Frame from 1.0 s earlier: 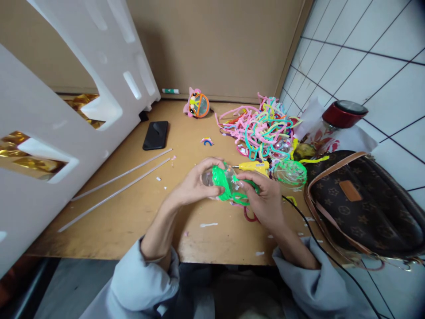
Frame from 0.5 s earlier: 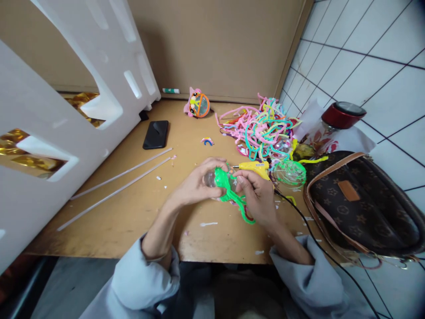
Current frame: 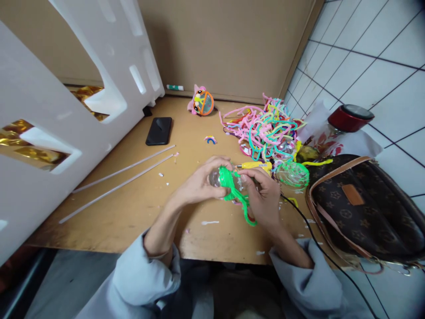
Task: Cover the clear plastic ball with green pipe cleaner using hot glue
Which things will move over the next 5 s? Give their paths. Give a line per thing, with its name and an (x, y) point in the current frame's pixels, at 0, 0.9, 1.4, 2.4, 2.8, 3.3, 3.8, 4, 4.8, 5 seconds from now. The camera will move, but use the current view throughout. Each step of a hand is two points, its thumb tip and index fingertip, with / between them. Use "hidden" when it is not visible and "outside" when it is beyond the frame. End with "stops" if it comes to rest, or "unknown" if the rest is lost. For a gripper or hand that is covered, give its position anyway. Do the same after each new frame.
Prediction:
long bent green pipe cleaner: (243, 203) (244, 203) (275, 198) (260, 193) (244, 236) (225, 228) stops
yellow hot glue gun: (258, 166) (258, 166) (258, 166) (258, 166) (258, 166) (258, 166) (258, 167) (260, 166) (271, 160) (268, 161)
right hand: (244, 177)/(236, 177) (242, 180)/(238, 182) (243, 177)/(245, 182) (246, 169)/(249, 187) (228, 208)/(227, 213) (249, 179)/(248, 184) (256, 173)/(268, 173) (262, 172)/(271, 169) (269, 169)/(273, 165) (268, 170)/(272, 166)

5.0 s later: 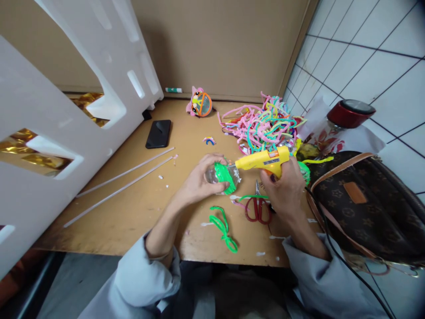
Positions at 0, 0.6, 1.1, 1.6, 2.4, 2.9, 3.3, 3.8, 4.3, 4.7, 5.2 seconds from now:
long bent green pipe cleaner: (224, 229) (224, 229) (224, 229) (224, 229) (224, 229) (224, 229) (224, 229) (224, 229) (223, 228) (234, 227) (230, 204)
yellow hot glue gun: (265, 160) (263, 161) (264, 162) (264, 162) (266, 162) (269, 156) (262, 165) (261, 170) stops
right hand: (266, 170)/(270, 165) (267, 171)/(269, 170) (268, 171)/(270, 172) (270, 172)/(271, 173) (270, 172)/(272, 172) (270, 167)/(272, 165) (268, 171)/(269, 170) (248, 190)/(241, 193) (221, 210)/(219, 211) (232, 203)/(229, 203) (242, 185)/(240, 189)

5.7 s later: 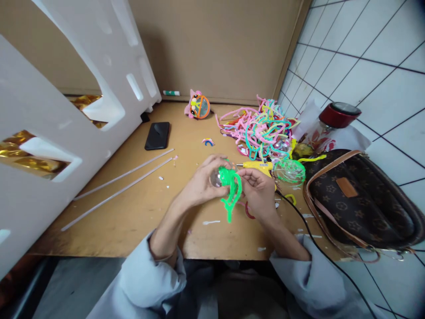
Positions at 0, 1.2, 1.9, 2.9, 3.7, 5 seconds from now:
long bent green pipe cleaner: (233, 196) (251, 187) (248, 193) (235, 201) (230, 196) (231, 204)
left hand: (232, 187)/(231, 171) (232, 190)/(231, 172) (233, 189)/(232, 173) (231, 182)/(231, 172) stops

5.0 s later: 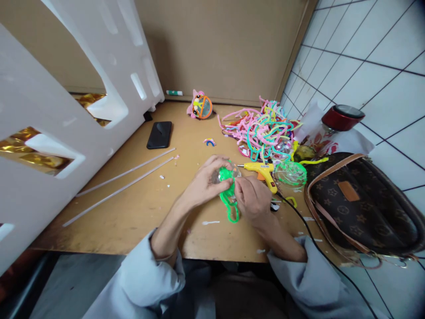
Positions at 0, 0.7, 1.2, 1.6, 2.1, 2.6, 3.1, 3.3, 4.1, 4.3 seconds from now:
long bent green pipe cleaner: (231, 205) (228, 205) (243, 203) (261, 195) (236, 195) (235, 199) stops
left hand: (229, 181)/(232, 172) (231, 183)/(232, 172) (230, 182)/(231, 171) (229, 186)/(231, 168) (235, 190)/(234, 172) stops
right hand: (237, 183)/(234, 184) (237, 182)/(234, 189) (244, 179)/(241, 182) (248, 173)/(248, 181) (244, 178)/(236, 179) (239, 180)/(234, 183) (241, 182)/(232, 180) (242, 183)/(231, 180) stops

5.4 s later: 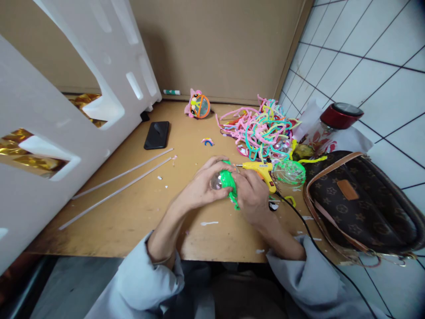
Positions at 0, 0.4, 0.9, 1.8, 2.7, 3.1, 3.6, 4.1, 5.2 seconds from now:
long bent green pipe cleaner: (234, 198) (235, 197) (232, 196) (227, 203) (228, 203) (227, 204) (228, 205) (228, 205) (245, 210)
left hand: (234, 190)/(234, 172) (232, 189)/(232, 172) (231, 187)/(230, 170) (231, 186)/(232, 171) (230, 186)/(231, 171) (229, 180)/(232, 171) (230, 169)/(225, 172) (230, 171)/(220, 168) (227, 168)/(218, 163)
right hand: (238, 181)/(228, 178) (240, 179)/(239, 176) (237, 185)/(238, 184) (235, 187)/(234, 176) (238, 186)/(229, 169) (238, 187)/(225, 174) (238, 189)/(222, 176) (238, 189)/(223, 178) (238, 185)/(238, 187)

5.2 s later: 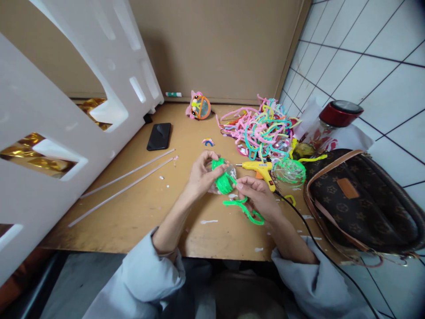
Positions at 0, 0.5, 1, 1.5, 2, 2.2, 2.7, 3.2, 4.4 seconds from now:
long bent green pipe cleaner: (243, 208) (227, 206) (231, 207) (215, 200) (219, 201) (216, 202) (220, 201) stops
yellow hot glue gun: (260, 168) (260, 168) (260, 168) (254, 166) (259, 166) (269, 158) (256, 164) stops
right hand: (236, 184)/(236, 186) (230, 180)/(231, 187) (228, 177)/(229, 185) (255, 171)/(265, 171) (263, 173)/(272, 170) (264, 168)/(275, 165) (255, 174)/(264, 177) (254, 175)/(262, 179) (259, 174)/(265, 181)

